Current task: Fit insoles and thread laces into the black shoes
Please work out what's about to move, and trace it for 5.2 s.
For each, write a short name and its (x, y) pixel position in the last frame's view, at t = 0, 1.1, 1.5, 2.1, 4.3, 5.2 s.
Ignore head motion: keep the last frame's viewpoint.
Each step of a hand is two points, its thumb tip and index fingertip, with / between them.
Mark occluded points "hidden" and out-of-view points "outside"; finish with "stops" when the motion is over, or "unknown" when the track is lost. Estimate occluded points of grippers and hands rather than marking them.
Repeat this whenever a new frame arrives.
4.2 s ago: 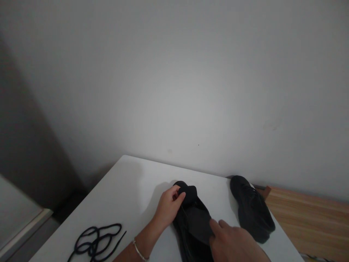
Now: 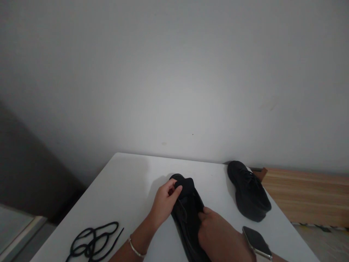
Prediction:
black shoelace: (93, 243) (93, 243) (103, 241) (111, 253) (198, 191) (184, 187)
black leather shoe: (190, 218) (184, 218) (180, 216) stops
left hand: (182, 186)/(182, 190) (168, 220)/(185, 209) (102, 247)/(112, 221) (117, 228)/(115, 230) (108, 167)/(108, 171) (160, 176)/(159, 182)
right hand: (210, 233)/(207, 245) (197, 209)/(186, 206) (200, 208)/(194, 199) (186, 243)/(174, 243) unknown

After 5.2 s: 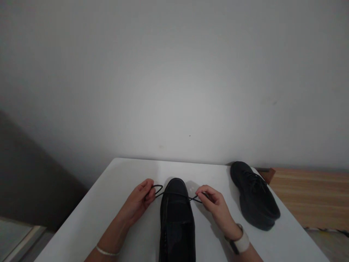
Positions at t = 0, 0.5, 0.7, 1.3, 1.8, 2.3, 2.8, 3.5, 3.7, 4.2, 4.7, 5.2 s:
left hand: (153, 182)/(152, 188) (154, 189)/(155, 181) (161, 196)/(159, 189) (163, 201)/(160, 198) (164, 199)/(161, 197) (166, 201)/(164, 199) (163, 202)/(167, 203) (160, 201)/(164, 205) (160, 201)/(168, 203) (173, 203)/(171, 202) (167, 203)/(169, 206) (173, 197)/(176, 197)
right hand: (196, 192)/(196, 194) (196, 192)/(197, 197) (196, 193)/(196, 197) (191, 198)/(195, 197) (189, 202)/(191, 204) (189, 202)/(189, 203) (191, 203)/(187, 203) (194, 206)/(183, 199) (185, 205)/(182, 201) (187, 197)/(182, 200) (188, 197)/(181, 200) (186, 196)/(179, 196)

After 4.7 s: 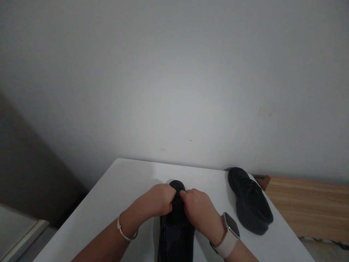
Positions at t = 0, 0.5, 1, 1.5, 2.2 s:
left hand: (168, 202)/(170, 206) (174, 197)/(177, 198) (176, 194)/(180, 200) (174, 188)/(177, 183) (192, 254)/(191, 252)
right hand: (188, 198)/(182, 201) (187, 197)/(180, 197) (182, 194)/(181, 192) (179, 192)/(178, 191) unknown

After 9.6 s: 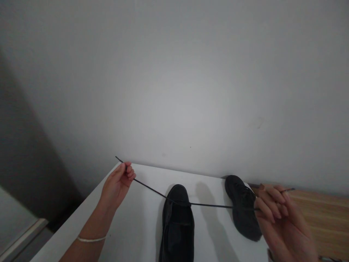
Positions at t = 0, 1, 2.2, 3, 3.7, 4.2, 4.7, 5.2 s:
left hand: (128, 162)/(131, 165) (150, 195)/(150, 195) (165, 207)/(167, 209) (166, 206)/(169, 207) (176, 216)/(178, 205) (166, 211)/(175, 208) (174, 198)/(181, 202) (161, 195)/(160, 203)
right hand: (279, 190)/(282, 197) (220, 216)/(219, 215) (198, 210)/(195, 215) (194, 210)/(190, 213) (190, 220)/(187, 207) (195, 215)/(185, 210) (193, 202)/(189, 206) (232, 196)/(231, 199)

